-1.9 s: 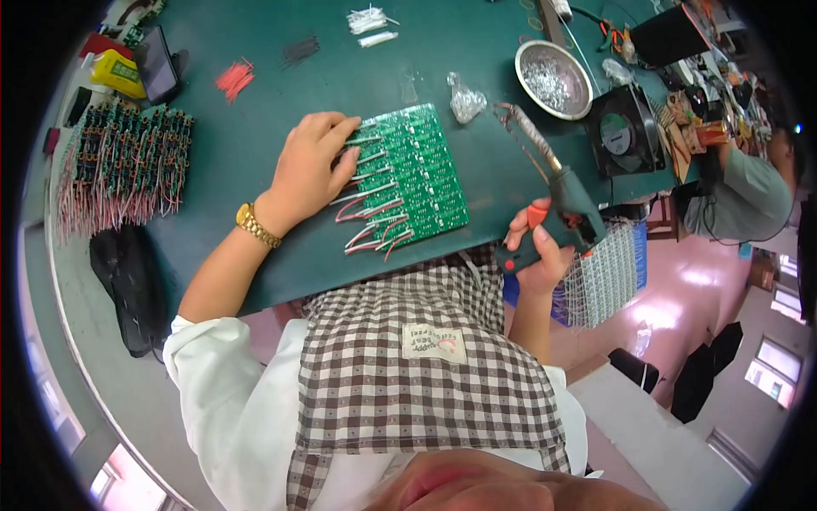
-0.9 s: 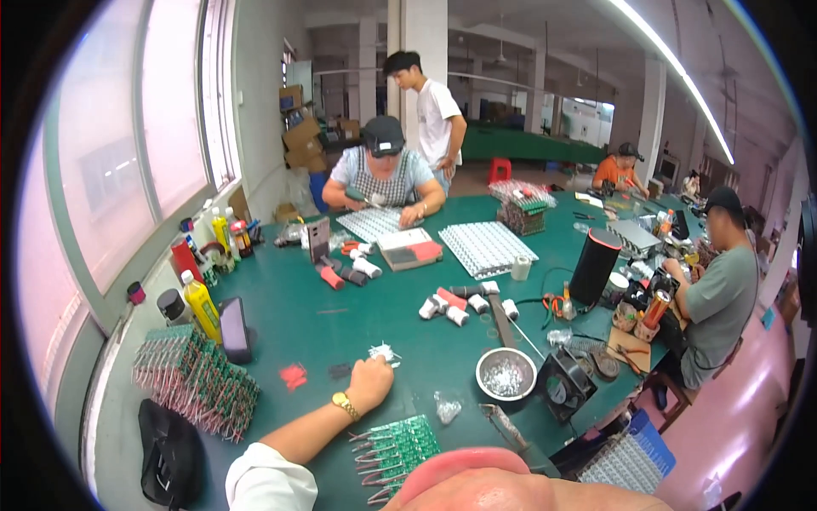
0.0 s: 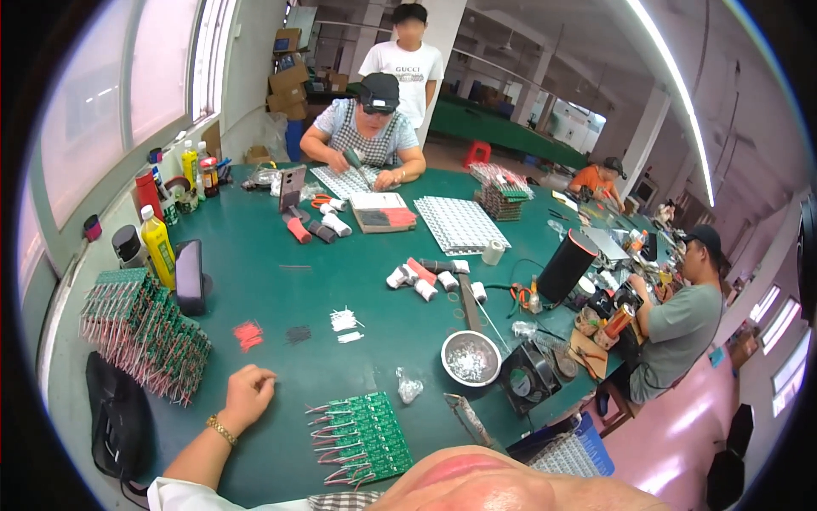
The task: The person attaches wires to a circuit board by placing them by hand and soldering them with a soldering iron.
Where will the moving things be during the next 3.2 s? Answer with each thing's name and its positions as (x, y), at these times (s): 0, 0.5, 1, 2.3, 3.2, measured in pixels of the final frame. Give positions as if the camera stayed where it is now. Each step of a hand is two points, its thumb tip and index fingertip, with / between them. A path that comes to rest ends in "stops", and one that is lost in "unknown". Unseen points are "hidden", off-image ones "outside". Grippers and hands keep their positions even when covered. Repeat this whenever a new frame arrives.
soldering gun with dark green handle: (483, 434) (480, 458) (454, 463) (473, 438) (466, 442)
left hand: (270, 381)/(272, 380) (274, 394)/(273, 386) outside (183, 403)/(224, 445) (228, 448)/(244, 454)
right hand: (465, 473)/(470, 455) (455, 479)/(462, 460) (432, 484)/(438, 466) (448, 457)/(453, 439) (444, 458)/(448, 441)

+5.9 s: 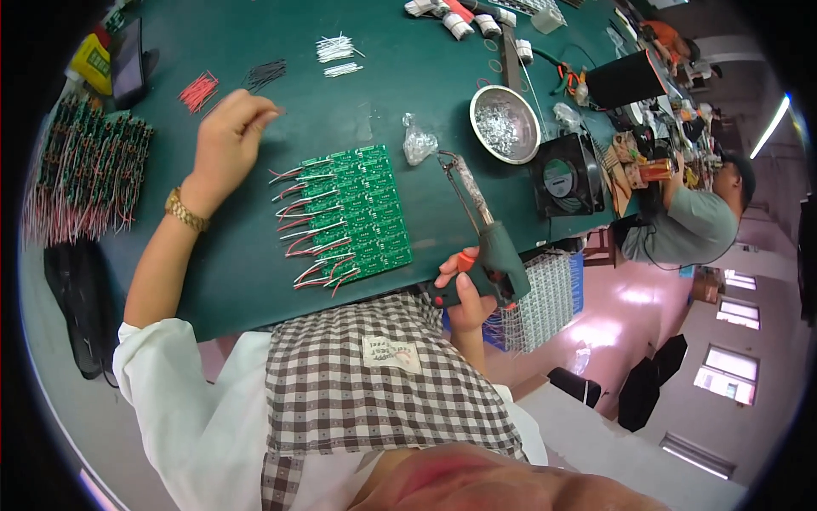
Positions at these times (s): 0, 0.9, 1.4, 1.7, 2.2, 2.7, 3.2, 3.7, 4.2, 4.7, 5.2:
soldering gun with dark green handle: (497, 248) (392, 225) (389, 215) (388, 214) (388, 216) (394, 219) (393, 216) (394, 224) (393, 226) (398, 231) (399, 234)
small bunch of short red wires: (273, 111) (315, 147) (316, 149) (316, 150) (318, 149) (313, 151) (316, 150) (313, 151) stops
left hand: (269, 113)/(270, 111) (310, 150)/(302, 151) stops
right hand: (460, 275)/(470, 245) (362, 260)/(363, 236) (363, 256)/(365, 230) (361, 254)/(361, 233) (359, 257)/(364, 241) (367, 259)/(371, 229) (367, 258)/(370, 229) (363, 264)/(369, 232) (364, 270)/(369, 232) stops

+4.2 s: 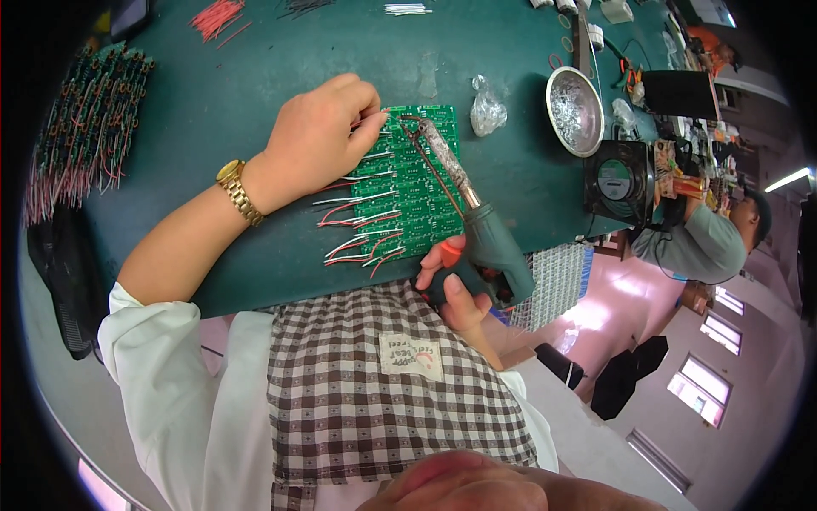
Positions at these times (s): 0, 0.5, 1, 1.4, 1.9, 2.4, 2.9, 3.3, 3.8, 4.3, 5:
soldering gun with dark green handle: (489, 233) (497, 242) (499, 246) (496, 246) (499, 260) (478, 249) (470, 247) (493, 260) (491, 249) (480, 249) (650, 293)
small bunch of short red wires: (387, 112) (386, 111) (386, 115) (375, 105) (385, 139) (382, 134) (379, 134) (383, 136) (390, 137) (384, 138) (414, 136)
right hand: (446, 283)/(454, 234) (454, 291)/(456, 242) (450, 290)/(458, 245) (446, 288)/(456, 244) (453, 301)/(463, 256) (435, 295)/(439, 258) (431, 292)/(433, 263) (449, 294)/(453, 252) (449, 291)/(453, 254) (441, 291)/(443, 257) (605, 271)/(633, 253)

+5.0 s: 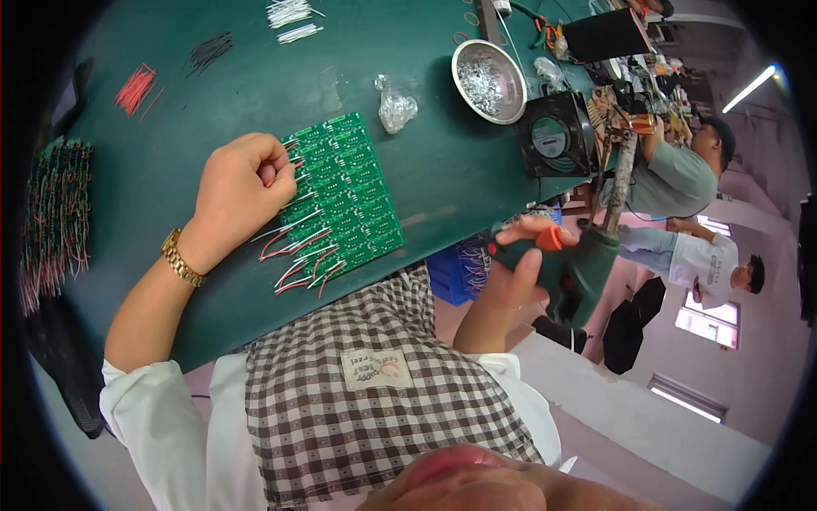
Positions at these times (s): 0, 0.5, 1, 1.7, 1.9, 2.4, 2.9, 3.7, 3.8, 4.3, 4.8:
soldering gun with dark green handle: (594, 255) (548, 218) (522, 225) (448, 272) (430, 269) (421, 262) (413, 272) (430, 268) (432, 266) (447, 277) (449, 277)
small bunch of short red wires: (295, 165) (295, 161) (305, 162) (299, 187) (296, 186) (296, 187) (288, 192) (288, 195) (288, 193) hidden hidden
left hand: (282, 168)/(274, 172) (283, 166)/(274, 169) (293, 168)/(284, 170) (290, 188)/(283, 185) (285, 190)/(277, 190) (283, 190)/(276, 189) (276, 197)/(270, 196) (275, 200)/(268, 199) (272, 197)/(268, 197) (124, 102)/(113, 104) (109, 101)/(103, 100)
right hand: (532, 243)/(563, 215) (496, 233)/(510, 203) (527, 265)/(515, 239) (410, 312)/(411, 275) (396, 311)/(393, 277) (389, 305)/(383, 287) (382, 311)/(376, 288) (396, 314)/(394, 273) (397, 313)/(396, 272) (410, 325)/(410, 284) (413, 327)/(414, 286)

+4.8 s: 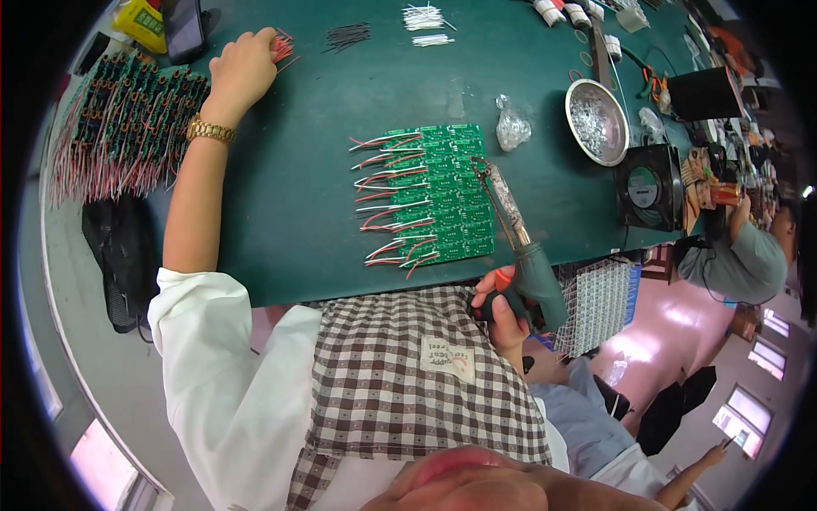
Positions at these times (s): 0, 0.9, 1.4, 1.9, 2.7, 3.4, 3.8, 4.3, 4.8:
soldering gun with dark green handle: (534, 266) (530, 284) (529, 285) (522, 281) (508, 279) (511, 280) (496, 280) (500, 284) (511, 280)
small bunch of short red wires: (277, 49) (338, 133) (341, 147) (438, 191) (441, 187) (429, 187) (429, 189) (425, 190) (432, 189)
left hand: (269, 48)/(263, 45) (328, 137)/(328, 129) (334, 149)/(321, 147) (434, 195)/(424, 191) (436, 187)/(424, 185) (426, 185)/(413, 183) (424, 188)/(411, 185) (419, 191)/(408, 188) (426, 192)/(417, 187)
right hand: (494, 300)/(504, 267) (493, 311)/(501, 279) (492, 306)/(496, 284) (488, 302)/(493, 280) (476, 308)/(483, 284) (479, 303)/(483, 278) (468, 304)/(470, 285) (465, 308)/(471, 283) (479, 302)/(484, 275)

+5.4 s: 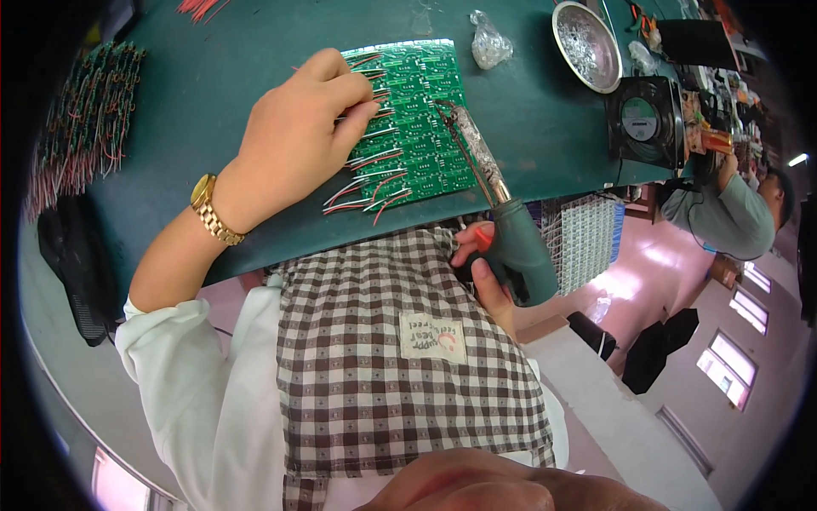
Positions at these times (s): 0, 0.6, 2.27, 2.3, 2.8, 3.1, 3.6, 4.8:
soldering gun with dark green handle: (517, 230) (530, 228) (513, 232) (514, 232) (531, 243) (525, 249) (575, 234) (541, 273)
small bunch of short red wires: (378, 100) (419, 124) (382, 130) (382, 131) (413, 146) (410, 149) hidden hidden
left hand: (370, 107)/(360, 104) (399, 129)/(394, 120) (372, 131)/(354, 131) (371, 131)/(353, 131) (405, 151)/(381, 150) (402, 152)/(384, 150) outside (470, 176)/(466, 175)
right hand: (474, 264)/(480, 220) (488, 256)/(491, 223) (474, 264)/(473, 233) (475, 265)/(473, 233) (493, 270)/(489, 239) (495, 279)/(487, 253) (538, 266)/(544, 229) (515, 296)/(511, 275)

